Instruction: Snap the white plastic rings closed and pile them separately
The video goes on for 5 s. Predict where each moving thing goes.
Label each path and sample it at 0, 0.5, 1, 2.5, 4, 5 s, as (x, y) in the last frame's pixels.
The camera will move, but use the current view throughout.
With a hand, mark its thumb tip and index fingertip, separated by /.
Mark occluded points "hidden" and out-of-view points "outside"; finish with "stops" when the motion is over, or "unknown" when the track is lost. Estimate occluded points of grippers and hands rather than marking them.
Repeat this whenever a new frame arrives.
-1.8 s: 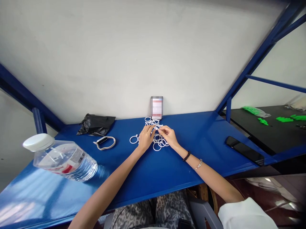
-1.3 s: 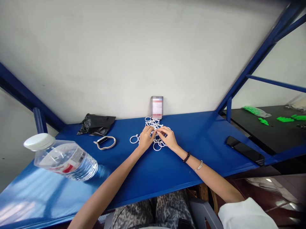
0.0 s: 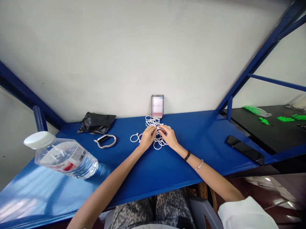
white plastic ring: (157, 128) (158, 129) (159, 128) (169, 128) (175, 127) (185, 121)
left hand: (157, 130)/(158, 129) (157, 129)/(158, 130) (158, 131)/(158, 131) (149, 127)/(149, 123) (162, 144)/(163, 134) (180, 133)/(176, 126)
right hand: (159, 130)/(156, 126) (159, 130)/(157, 128) (160, 131)/(157, 128) (169, 126)/(168, 126) (176, 124)/(174, 123) (185, 120)/(183, 118)

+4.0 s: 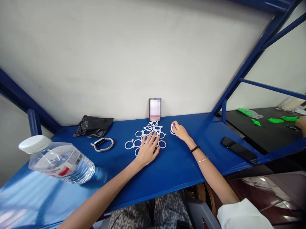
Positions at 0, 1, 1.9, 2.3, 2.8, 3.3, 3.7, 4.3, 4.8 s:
white plastic ring: (173, 129) (182, 124) (152, 142) (149, 135) (138, 132) stops
white plastic ring: hidden (146, 125) (146, 125) (146, 125) (145, 127) (152, 139) (153, 145) (153, 145) (134, 133)
left hand: (160, 147)/(161, 136) (177, 135)/(173, 128) (151, 139)/(148, 147) (148, 136)/(147, 142) (136, 133)/(139, 130) (153, 138)/(154, 139) (154, 144)/(153, 150) (151, 143)/(147, 150) (138, 133)/(139, 136)
right hand: (174, 126)/(171, 125) (182, 122)/(180, 120) (155, 140)/(156, 143) (153, 134)/(152, 136) (145, 129)/(145, 130) (157, 142)/(156, 143) (154, 143)/(156, 148) (158, 141)/(162, 146) (161, 130)/(157, 127)

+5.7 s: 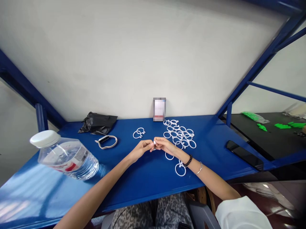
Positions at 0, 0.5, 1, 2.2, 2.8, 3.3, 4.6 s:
white plastic ring: (154, 144) (152, 141) (138, 134) (140, 139) hidden hidden hidden
white plastic ring: (170, 155) (170, 155) (170, 154) (155, 147) (141, 134) hidden hidden
white plastic ring: hidden hidden hidden (166, 123) (166, 123) (169, 122) (153, 140)
left hand: (155, 143)/(152, 150) (152, 139)/(150, 147) (140, 134)/(139, 135) (155, 143)/(149, 151) (143, 134)/(144, 137) (144, 135)/(145, 134) (150, 138)/(147, 148)
right hand: (154, 141)/(157, 145) (157, 138)/(156, 141) (167, 154)/(169, 150) (158, 144)/(161, 149) (167, 127)/(164, 126) (168, 125)/(164, 127) (160, 134)/(154, 133)

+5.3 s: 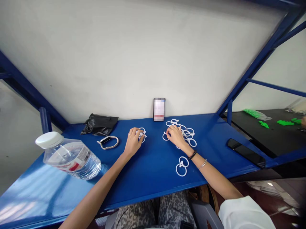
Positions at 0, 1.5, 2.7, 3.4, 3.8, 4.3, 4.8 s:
white plastic ring: (166, 136) (144, 133) hidden hidden hidden hidden hidden
white plastic ring: (169, 123) (170, 124) (161, 131) (158, 137) (157, 139) (150, 135) (147, 133)
right hand: (167, 133)/(167, 135) (169, 128)/(165, 124) (160, 134)/(162, 134) (158, 137)/(159, 140) (159, 138)/(160, 141) (168, 126)/(164, 123) (177, 123)/(174, 121)

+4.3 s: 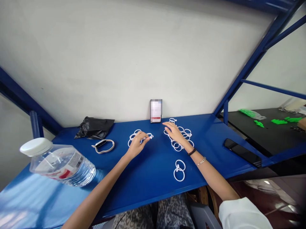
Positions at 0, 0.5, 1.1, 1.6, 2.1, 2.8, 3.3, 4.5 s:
white plastic ring: (173, 120) (173, 122) (154, 146) (154, 142) (155, 143) (145, 135) (144, 134) hidden
white plastic ring: (179, 175) (179, 175) (179, 175) (179, 175) (179, 175) (179, 175) (179, 177) (157, 149)
left hand: (150, 137)/(149, 141) (144, 136)/(145, 135) (155, 141)/(154, 142) (153, 138)/(153, 143) (155, 140)/(154, 148) (147, 134)/(146, 139) (142, 135)/(144, 131) (158, 142)/(158, 150)
right hand: (165, 127)/(161, 124) (175, 124)/(172, 122) (153, 143)/(152, 146) (155, 139)/(153, 135) (155, 139)/(154, 137) (160, 145)/(156, 138) (179, 175)/(167, 168) (157, 139)/(160, 150)

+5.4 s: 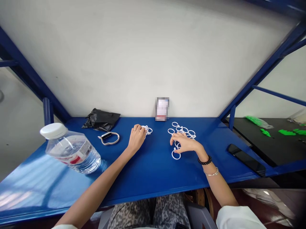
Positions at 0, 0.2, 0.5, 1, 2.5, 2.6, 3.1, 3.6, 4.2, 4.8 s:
white plastic ring: (176, 154) (175, 152) (164, 149) (160, 141) hidden hidden hidden hidden hidden hidden
white plastic ring: (171, 132) (171, 132) (171, 132) (171, 132) (162, 136) (159, 139) (161, 144) (159, 141) (153, 135) hidden
white plastic ring: (175, 124) (175, 124) (175, 124) (175, 124) (175, 124) (175, 124) (175, 124) (175, 124) (175, 124) (163, 133)
left hand: (146, 130)/(146, 133) (145, 130)/(145, 130) (160, 142)/(157, 140) (160, 139)/(159, 145) (155, 137)/(157, 134) (158, 140)/(160, 138) (161, 143)/(156, 152) (159, 139)/(154, 149) (152, 138)/(155, 139) (156, 140)/(159, 137)
right hand: (175, 152)/(173, 147) (175, 151)/(174, 151) (165, 145)/(165, 146) (160, 141)/(159, 138) (165, 135)/(164, 137) (161, 139)/(160, 141) (160, 137)/(164, 147) (166, 133)/(167, 145) (177, 127)/(175, 124) (166, 133)/(164, 134)

